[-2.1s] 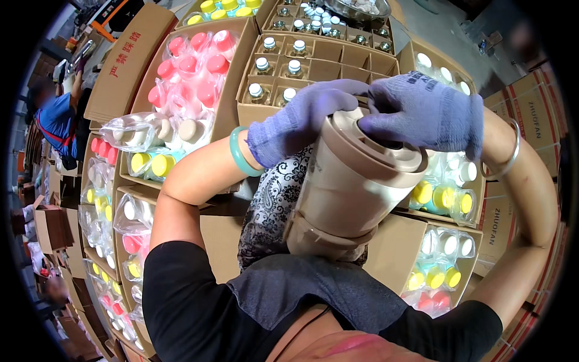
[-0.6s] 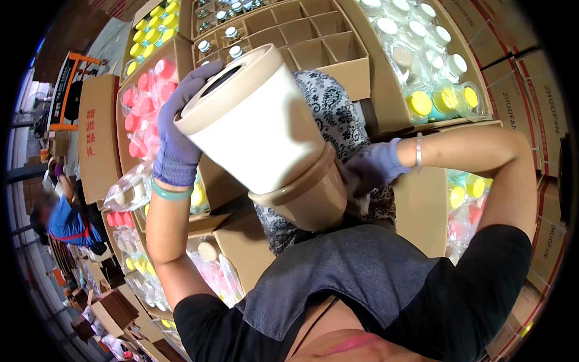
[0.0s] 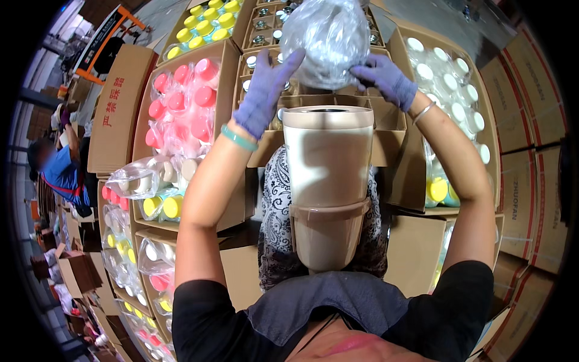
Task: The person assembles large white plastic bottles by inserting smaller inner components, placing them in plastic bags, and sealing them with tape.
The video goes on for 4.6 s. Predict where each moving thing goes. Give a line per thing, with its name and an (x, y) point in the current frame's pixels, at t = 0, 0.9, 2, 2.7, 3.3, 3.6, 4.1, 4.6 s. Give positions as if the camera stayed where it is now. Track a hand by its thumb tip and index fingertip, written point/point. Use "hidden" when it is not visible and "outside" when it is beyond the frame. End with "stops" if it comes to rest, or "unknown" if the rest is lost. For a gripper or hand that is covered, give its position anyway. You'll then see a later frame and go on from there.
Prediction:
beige thermos jug: (327, 186) (327, 186) (321, 185) (303, 220) (370, 196) (376, 258) (463, 263) (478, 138)
clear plastic bag: (326, 41) (358, 88) (329, 163) (364, 345) (393, 193) (393, 264) (474, 267) (491, 135)
white thermos jug: hidden hidden (465, 155) (465, 155) (465, 155) (459, 155) (489, 148) hidden
clear plastic bag: hidden hidden (462, 163) (462, 163) (462, 163) (459, 161) (502, 145) hidden
left hand: (292, 61)/(286, 55) (316, 193)/(313, 176) (305, 258)/(303, 235) (274, 293)/(233, 194) (477, 140)/(469, 141) (462, 164)/(468, 134) (499, 99)/(496, 100) unknown
right hand: (350, 70)/(349, 73) (409, 123)/(427, 100) (359, 256)/(356, 250) (353, 276)/(392, 205) (366, 228)/(378, 209) (390, 267)/(397, 260) (456, 282)/(462, 277) (469, 150)/(476, 150)

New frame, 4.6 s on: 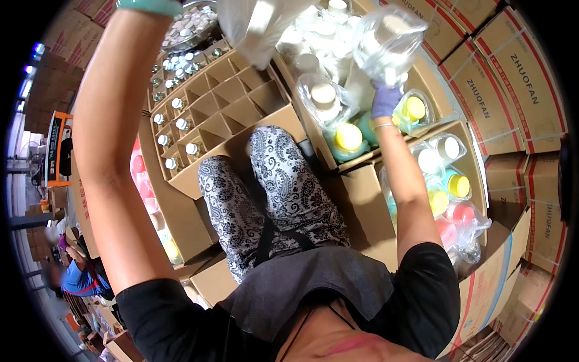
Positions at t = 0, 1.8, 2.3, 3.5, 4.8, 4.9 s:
beige thermos jug: (378, 62) hidden (344, 88) stops
clear plastic bag: (385, 50) hidden (346, 94) stops
white thermos jug: hidden (184, 178) (211, 188) (215, 201) (204, 199) (201, 203)
clear plastic bag: hidden (224, 203) (146, 172) (278, 163) (231, 226) (231, 226)
white threaded base cap with black center: hidden hidden hidden (180, 148) (171, 143) (167, 148)
right hand: (375, 79)/(387, 74) (148, 212)/(94, 173) (287, 245)/(261, 222) (291, 186)/(287, 182) (166, 138)/(165, 98) (162, 141)/(163, 115)

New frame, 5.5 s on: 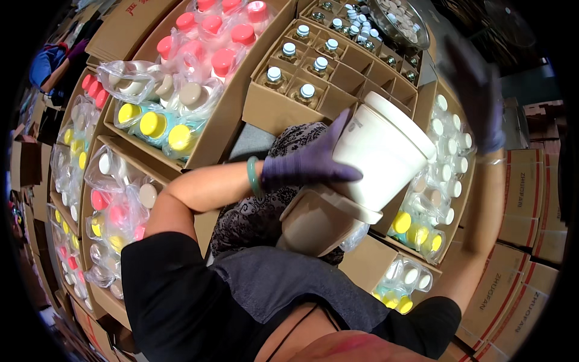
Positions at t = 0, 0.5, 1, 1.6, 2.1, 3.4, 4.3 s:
white thermos jug: (353, 179) (364, 182) (371, 194) (359, 207) (358, 184) (349, 180) (358, 180)
white threaded base cap with black center: (401, 124) (397, 132) (408, 144) (406, 166) (400, 130) (397, 130) (405, 130)
left hand: (361, 173)/(357, 108) (360, 196)/(371, 119) (364, 201)/(380, 130) (361, 206)/(378, 138) (362, 160)/(372, 109) (371, 151)/(384, 97) (378, 121)/(389, 77)
right hand: (493, 58)/(452, 40) (458, 22)/(444, 8) (439, 50)/(431, 32) (370, 94)/(365, 72) (433, 145)/(410, 104) (400, 132)/(399, 110) (424, 122)/(413, 97)

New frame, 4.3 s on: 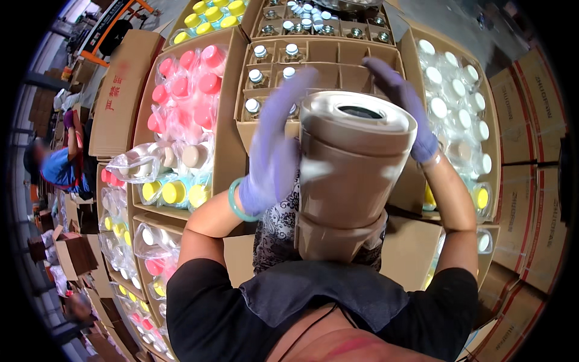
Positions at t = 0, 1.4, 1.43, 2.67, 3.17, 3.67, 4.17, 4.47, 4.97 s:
white thermos jug: (346, 181) (347, 184) (345, 180) (346, 185) (341, 193) (336, 177) stops
white threaded base cap with black center: (358, 114) (347, 108) (354, 111) (340, 108) (354, 114) (360, 75) (354, 83) stops
silver glass thermos liner: (285, 110) (285, 110) (285, 110) (285, 110) (285, 110) (289, 109) (284, 99) (311, 13) (332, 70)
left hand: (303, 133)/(301, 76) (301, 203)/(338, 164) (297, 169)/(323, 131) (308, 188)/(345, 116) (326, 180)/(336, 89) (301, 91)/(295, 82) (291, 83)/(274, 72) (289, 36)/(247, 9) (295, 66)/(316, 43)
right hand: (380, 90)/(364, 66) (388, 69)/(350, 65) (400, 74)/(355, 61) (354, 104)/(352, 61) (374, 81)/(346, 53) (376, 60)/(368, 62) (364, 93)/(355, 94) (393, 50)/(355, 47) (377, 81)/(350, 74)

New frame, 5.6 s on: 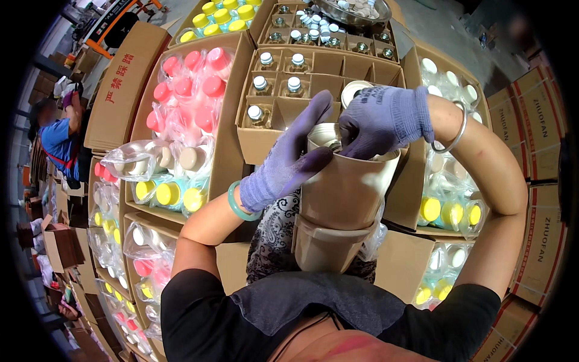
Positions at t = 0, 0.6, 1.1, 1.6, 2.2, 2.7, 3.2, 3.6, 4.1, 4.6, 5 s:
white threaded base cap with black center: (356, 93) (356, 93) (355, 97) (364, 52) outside outside (290, 270) (395, 77) (344, 121) (362, 130) (346, 130)
silver glass thermos liner: (335, 148) (343, 160) (338, 153) hidden hidden hidden hidden hidden hidden hidden hidden
left hand: (329, 152)/(322, 95) (315, 172)/(326, 131) (341, 92)/(344, 97) (361, 53)/(353, 45) (300, 297)/(253, 174) (307, 343)/(289, 310) (320, 256)/(326, 244) (252, 136)/(262, 104) (294, 92)/(335, 88) (327, 111)/(341, 106) (304, 97)/(326, 88)
right hand: (350, 153)/(360, 144) (378, 80)/(384, 103) (366, 92)/(374, 92) (380, 52)/(381, 22) (351, 288)/(343, 208) (319, 301)/(304, 234) (384, 206)/(391, 144) (430, 91)/(411, 43) (375, 124)/(349, 98) (395, 103)/(358, 101) (393, 126)/(360, 96)

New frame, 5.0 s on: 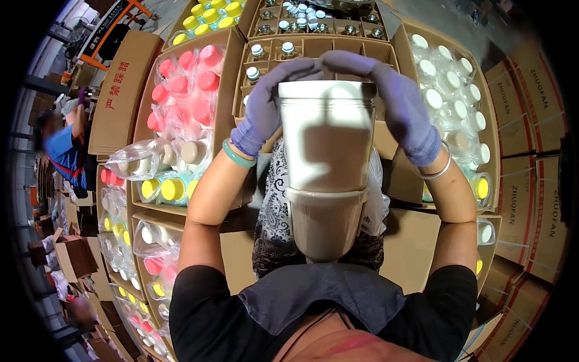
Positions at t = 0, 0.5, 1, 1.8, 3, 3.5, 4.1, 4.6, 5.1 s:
white thermos jug: (326, 172) (328, 170) (326, 169) (328, 176) (315, 171) (336, 184) (337, 184) (337, 178) (330, 179)
white threaded base cap with black center: (326, 90) (329, 89) (322, 91) (328, 88) (312, 98) (348, 114) (338, 102) (341, 97) (324, 98)
left hand: (289, 73)/(311, 63) (279, 78)/(288, 58) (267, 76)/(293, 66) (271, 64)/(311, 70) (293, 85)/(312, 76) (318, 102)/(332, 101) (312, 93)/(326, 88) (294, 79)/(314, 63) (295, 75)/(317, 76)
right hand: (371, 80)/(336, 58) (360, 94)/(344, 66) (402, 113)/(360, 72) (358, 72)/(340, 73) (359, 90)/(337, 72) (371, 109)/(359, 99) (358, 102)/(345, 90) (382, 88)/(356, 68) (342, 97)/(320, 75)

